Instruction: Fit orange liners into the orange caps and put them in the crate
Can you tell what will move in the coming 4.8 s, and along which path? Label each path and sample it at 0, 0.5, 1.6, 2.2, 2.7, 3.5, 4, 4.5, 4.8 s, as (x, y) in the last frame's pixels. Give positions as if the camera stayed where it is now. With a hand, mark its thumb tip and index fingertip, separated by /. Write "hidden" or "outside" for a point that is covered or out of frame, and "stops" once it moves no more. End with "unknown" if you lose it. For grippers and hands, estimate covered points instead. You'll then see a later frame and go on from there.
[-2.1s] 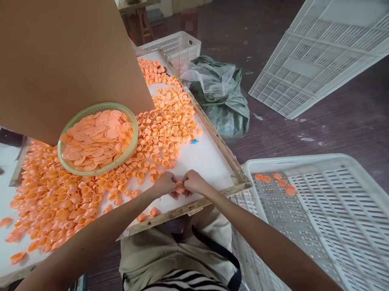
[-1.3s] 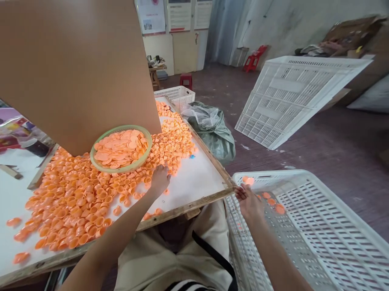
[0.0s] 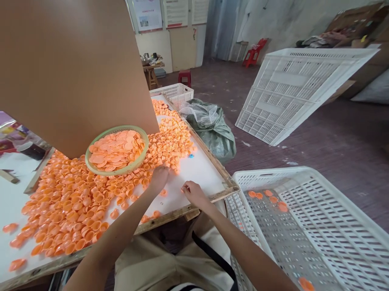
orange cap with liner: hidden (168, 180) (180, 191) (189, 206) (192, 210) (192, 211) (191, 206) (191, 205) (189, 195)
left hand: (167, 171)/(167, 172) (170, 179)/(172, 179) (186, 189)/(182, 188) (185, 190)/(182, 189) (186, 189)/(182, 190) (186, 190)/(181, 189) (187, 190)/(181, 189) (184, 193)/(181, 190) (184, 192)/(182, 189)
right hand: (183, 188)/(182, 191) (182, 180)/(182, 185) (184, 191)/(188, 190) (184, 189)/(188, 189) (184, 187)/(188, 189) (182, 190)/(187, 190) stops

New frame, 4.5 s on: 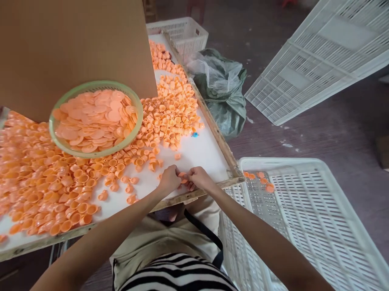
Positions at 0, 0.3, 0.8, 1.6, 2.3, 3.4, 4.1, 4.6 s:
orange cap with liner: (183, 178) (182, 169) (207, 185) (266, 222) stops
orange cap with liner: hidden hidden hidden (179, 188) (172, 181) (173, 179) (183, 178) hidden
left hand: (183, 179)/(179, 176) (183, 180)/(181, 176) (114, 136)/(114, 135) (171, 188)/(177, 183) (171, 188)/(173, 183) (175, 181)/(171, 178) (167, 181)/(166, 177) (161, 179)/(160, 183)
right hand: (179, 176)/(187, 178) (180, 176)/(187, 181) (280, 189)/(279, 186) (180, 191)/(179, 181) (174, 181)/(176, 181) (173, 180)/(177, 178) (187, 177)/(190, 179) (266, 195)/(267, 192)

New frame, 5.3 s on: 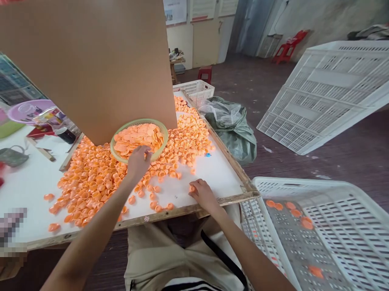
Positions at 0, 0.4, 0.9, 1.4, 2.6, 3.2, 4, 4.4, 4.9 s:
orange cap with liner: (192, 188) (192, 190) (196, 187) (192, 189) (193, 190) (270, 200) hidden hidden hidden
left hand: (151, 156)/(152, 154) (137, 148)/(138, 150) (193, 188)/(197, 187) (191, 186)/(192, 188) (193, 188)/(191, 186) (179, 177)/(180, 173) (180, 180)/(179, 173) (137, 157)/(132, 157) (137, 150)/(138, 152)
right hand: (192, 193)/(190, 187) (194, 188)/(192, 186) (195, 180)/(194, 183) (192, 185)/(196, 188) (193, 188)/(196, 188) (274, 197)/(278, 201) (260, 199)/(259, 201) (250, 185)/(249, 185) (212, 180)/(210, 181)

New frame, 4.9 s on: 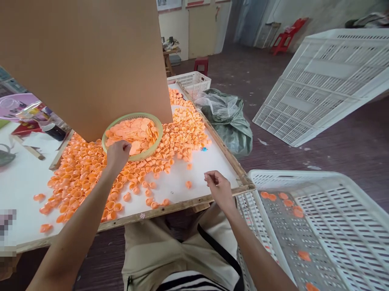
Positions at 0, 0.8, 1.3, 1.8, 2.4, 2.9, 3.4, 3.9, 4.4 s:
orange cap with liner: (188, 184) (189, 181) (189, 181) (189, 183) (276, 197) hidden hidden hidden hidden
orange cap with liner: hidden hidden hidden hidden hidden hidden (183, 166) (188, 176) (191, 171)
left hand: (129, 146)/(130, 148) (186, 182)/(188, 183) (189, 183)/(187, 181) (187, 183)/(187, 182) (165, 173)/(166, 169) (176, 181)/(177, 180) (175, 183)/(177, 184) (137, 149)/(137, 149) (185, 172)/(188, 173)
right hand: (207, 175)/(206, 176) (191, 182)/(191, 182) (189, 184)/(192, 182) (186, 182)/(192, 183) (278, 192)/(283, 198) (217, 180)/(217, 181) (182, 169)/(181, 165) (189, 177)/(187, 174) (194, 167)/(192, 175)

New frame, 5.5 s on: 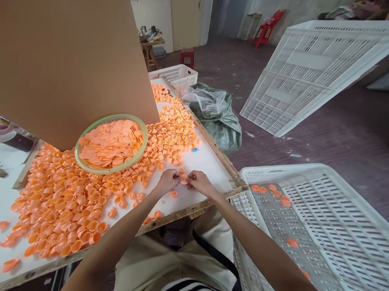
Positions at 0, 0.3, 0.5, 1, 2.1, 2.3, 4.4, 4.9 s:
orange cap with liner: (184, 179) (184, 181) (184, 182) (184, 186) (186, 190) (188, 192) hidden (292, 217)
left hand: (181, 178)/(180, 180) (183, 180)/(181, 181) (182, 179)/(182, 182) (183, 179)/(182, 182) (183, 185)/(181, 183) (184, 185)/(181, 182) (118, 164)/(112, 166) (154, 189)/(160, 185)

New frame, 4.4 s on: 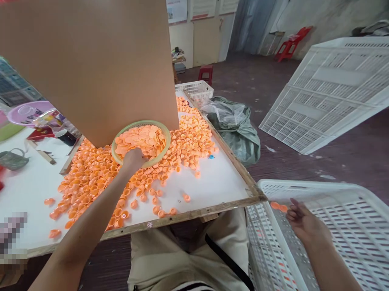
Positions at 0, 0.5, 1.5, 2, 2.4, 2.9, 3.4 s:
orange cap: (187, 197) (187, 197) (189, 200) (189, 201) (189, 201) (278, 202) hidden
flat orange liner: hidden hidden (189, 195) (189, 193) (189, 196) (278, 201) hidden
left hand: (145, 159)/(141, 161) (176, 183)/(181, 181) (190, 197)/(188, 196) (188, 196)/(187, 193) (189, 196)/(187, 193) (165, 176)/(162, 175) (173, 181)/(172, 183)

